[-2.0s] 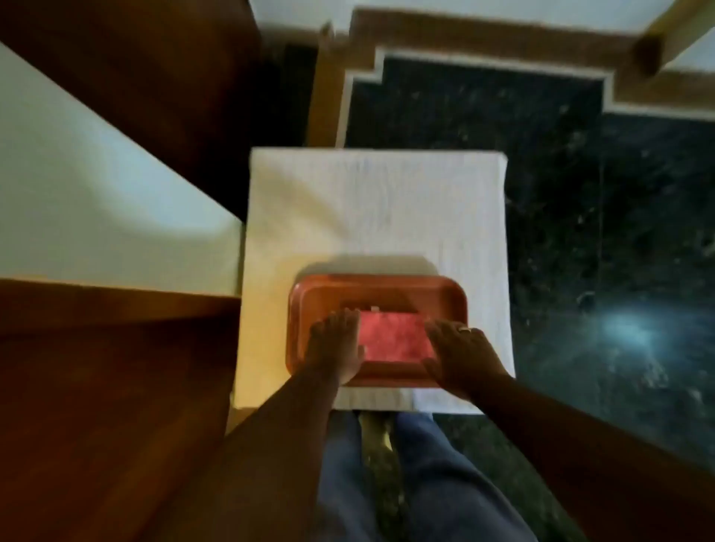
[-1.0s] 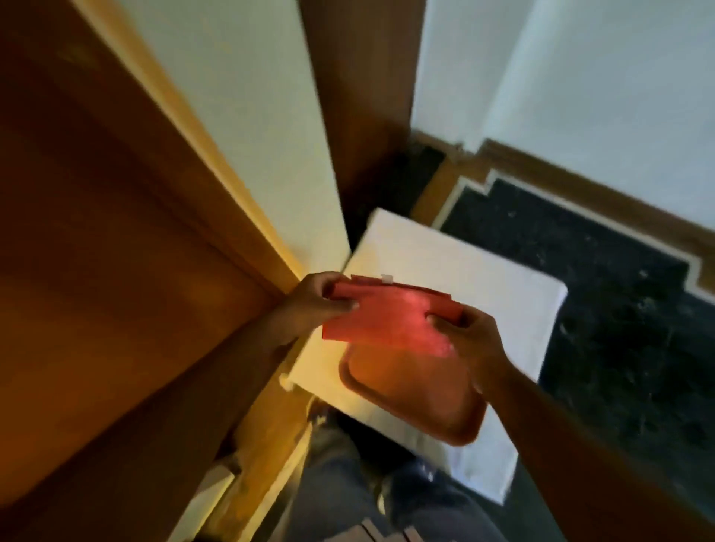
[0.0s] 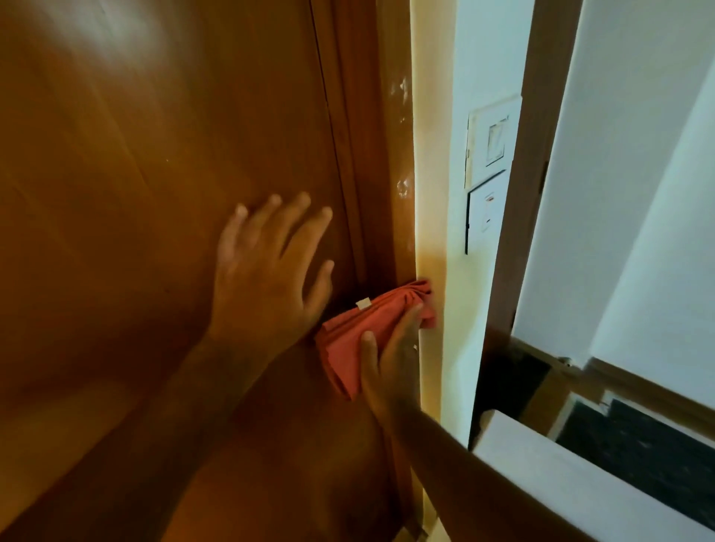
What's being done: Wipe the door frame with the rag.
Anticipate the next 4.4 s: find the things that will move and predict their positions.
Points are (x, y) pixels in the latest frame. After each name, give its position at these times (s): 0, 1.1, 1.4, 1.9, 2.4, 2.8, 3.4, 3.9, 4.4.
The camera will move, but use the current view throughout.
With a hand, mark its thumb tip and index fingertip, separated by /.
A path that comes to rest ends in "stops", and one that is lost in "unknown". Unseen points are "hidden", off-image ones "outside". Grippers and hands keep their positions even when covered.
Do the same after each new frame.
red rag: (369, 330) (385, 253) (395, 315) (366, 70) outside outside outside outside outside
left hand: (328, 258)/(318, 205) (306, 214)/(278, 149) (306, 217)/(283, 148) outside outside outside unknown
right hand: (365, 324)/(420, 296) (362, 289)/(383, 247) (380, 351)/(395, 307) (331, 98)/(375, 24) outside outside unknown

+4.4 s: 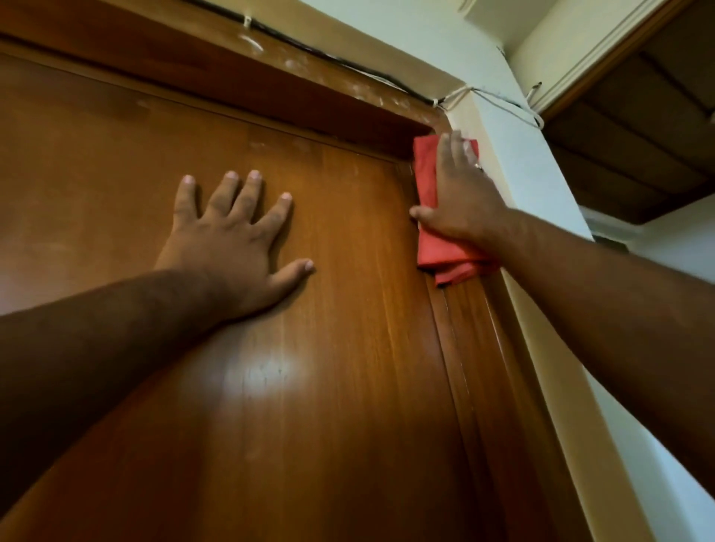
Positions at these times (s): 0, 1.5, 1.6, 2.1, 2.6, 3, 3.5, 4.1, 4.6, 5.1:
red rag: (445, 212) (314, 134) (243, 110) (235, 113) outside (397, 150) (449, 195) (477, 306) outside outside
left hand: (314, 258)/(289, 186) (74, 210)/(6, 124) (77, 212)/(11, 123) (74, 208)/(13, 125) (75, 209)/(16, 127) (85, 214)/(31, 140) (353, 303)/(315, 237) (350, 302)/(308, 236) (417, 535)/(378, 423) outside/(378, 461)
right hand: (413, 212)/(447, 132) (297, 74)/(314, 66) (209, 47)/(227, 38) (199, 38)/(212, 19) outside (358, 109)/(372, 88) (432, 161)/(442, 128) (454, 276)/(470, 221) outside outside

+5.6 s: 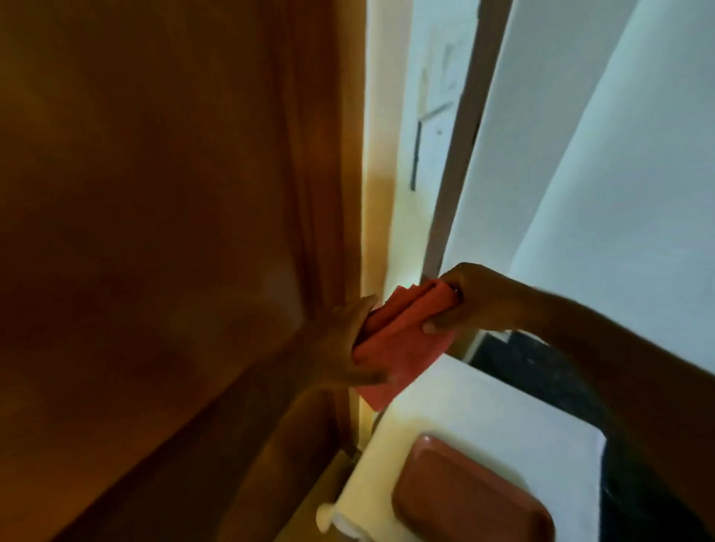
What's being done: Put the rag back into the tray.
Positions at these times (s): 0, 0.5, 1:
red rag: (404, 339) (510, 474) (475, 522)
left hand: (418, 356)/(408, 297) (481, 448)/(475, 443) (446, 481)/(442, 477)
right hand: (425, 335)/(427, 315) (554, 492)/(543, 478) (507, 538)/outside

